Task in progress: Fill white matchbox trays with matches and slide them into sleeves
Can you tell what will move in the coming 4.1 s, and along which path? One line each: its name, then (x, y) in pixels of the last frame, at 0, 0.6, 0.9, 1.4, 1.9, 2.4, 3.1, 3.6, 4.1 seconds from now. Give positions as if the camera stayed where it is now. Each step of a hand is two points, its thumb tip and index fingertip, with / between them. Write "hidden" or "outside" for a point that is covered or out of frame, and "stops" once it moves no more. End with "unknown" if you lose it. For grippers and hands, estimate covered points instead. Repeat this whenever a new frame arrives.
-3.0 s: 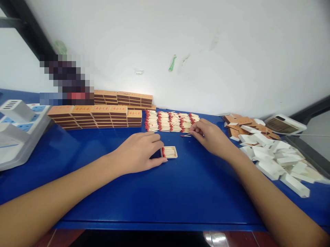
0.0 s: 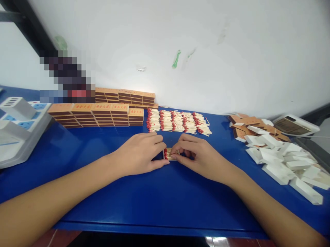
red-tipped match: hidden (190, 133) (189, 133) (189, 135) (187, 135) (171, 151) hidden hidden hidden
red-tipped match: hidden hidden hidden (180, 139) (180, 139) (180, 140) (179, 140) (172, 149) hidden
right hand: (174, 155)/(172, 157) (196, 133)/(196, 135) (195, 133)/(197, 137) (193, 135)/(199, 139) (189, 137)/(193, 141) (176, 150)/(176, 153) (185, 139)/(187, 143) (177, 148)/(179, 151) (190, 136)/(192, 139)

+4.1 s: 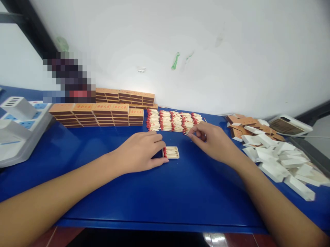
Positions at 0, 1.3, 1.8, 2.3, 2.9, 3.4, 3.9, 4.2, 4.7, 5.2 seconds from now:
white matchbox tray: (171, 152) (171, 152) (171, 152) (171, 152) (171, 152) (168, 144) (172, 129) (172, 125) (174, 123) (175, 120)
orange matchbox sleeve: (148, 95) (148, 95) (148, 95) (148, 95) (148, 96) (165, 91) (184, 126) (184, 125) stops
red-tipped match: (187, 134) (171, 149) hidden hidden hidden hidden hidden hidden hidden hidden
left hand: (167, 158)/(162, 150) (167, 159)/(161, 151) (166, 156)/(161, 149) (170, 159)/(167, 149) (166, 154)/(163, 145) (164, 151)/(159, 143) (163, 138)/(160, 127) (164, 136)/(159, 124) (163, 136)/(159, 122) (163, 134)/(160, 120)
right hand: (189, 135)/(191, 139) (175, 152)/(177, 151) (194, 132)/(195, 135) (191, 129)/(193, 133) (149, 93)/(153, 94) (165, 89)/(167, 96) (187, 119)/(192, 132) (187, 120)/(194, 133) (189, 121)/(197, 135) (189, 119)/(194, 134)

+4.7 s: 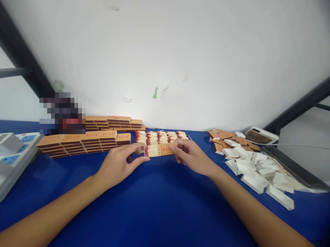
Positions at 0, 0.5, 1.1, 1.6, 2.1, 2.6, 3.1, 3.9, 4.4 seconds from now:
orange matchbox sleeve: (167, 149) (167, 147) (159, 153) (157, 158) (127, 131) (124, 133) stops
left hand: (149, 159)/(145, 146) (148, 158)/(146, 144) (152, 162)/(149, 146) (154, 169)/(153, 154) (126, 135)/(125, 128) (123, 141)/(120, 129) (124, 141)/(121, 130) (123, 142)/(122, 131) (126, 141)/(122, 129)
right hand: (169, 145)/(179, 155) (169, 143)/(177, 155) (167, 147)/(163, 146) (164, 151)/(155, 147) (167, 149)/(164, 148) (167, 149)/(167, 153) (166, 150)/(170, 159) (165, 151)/(170, 161) (165, 152)/(169, 161)

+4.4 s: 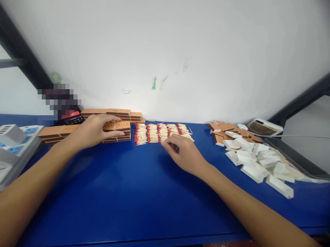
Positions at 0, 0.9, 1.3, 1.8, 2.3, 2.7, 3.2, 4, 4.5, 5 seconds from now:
white matchbox tray: hidden hidden (170, 157) (162, 167) (162, 167) (163, 167) (161, 167) stops
few red-tipped matches: hidden hidden hidden hidden hidden (187, 141) (186, 141) (179, 146) (158, 166) (159, 169)
left hand: (124, 132)/(121, 121) (137, 139)/(134, 125) (152, 166)/(153, 154) (155, 177)/(157, 160) (155, 175)/(157, 163) (157, 181)/(160, 170) (156, 176)/(158, 167) (155, 178)/(153, 170) (154, 172)/(159, 148) (154, 171)/(160, 148)

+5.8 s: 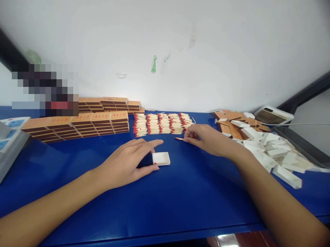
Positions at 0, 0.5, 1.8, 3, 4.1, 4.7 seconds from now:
red-tipped match: (180, 139) (181, 140) (160, 164) (161, 163) hidden hidden
few red-tipped matches: (181, 139) (181, 139) (181, 139) (181, 139) (180, 140) (160, 160)
right hand: (185, 138)/(187, 142) (180, 139)/(184, 143) (160, 163)/(163, 164) (162, 162)/(162, 165) (179, 140)/(184, 144) (163, 157)/(166, 160)

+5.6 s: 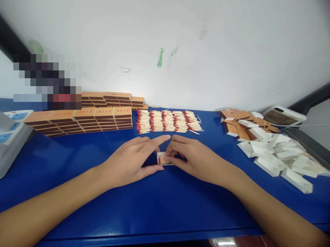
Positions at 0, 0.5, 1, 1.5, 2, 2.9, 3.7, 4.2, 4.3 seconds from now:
few red-tipped matches: hidden (193, 131) (189, 133) (164, 159) (164, 157) hidden hidden hidden hidden
few red-tipped matches: hidden hidden hidden hidden hidden (194, 128) (195, 129) (192, 129) (185, 134)
left hand: (162, 167)/(169, 138) (161, 166)/(168, 137) (161, 166)/(167, 137) (162, 167)/(169, 137) (161, 167)/(169, 137) (157, 157)/(169, 135) (158, 160)/(168, 136) stops
right hand: (169, 157)/(169, 159) (194, 128)/(197, 131) (192, 133)/(197, 138) (167, 155)/(169, 159) (168, 153)/(169, 157) (201, 129)/(202, 131) (201, 131)/(201, 133) (196, 130)/(198, 134) (189, 135)/(192, 139)

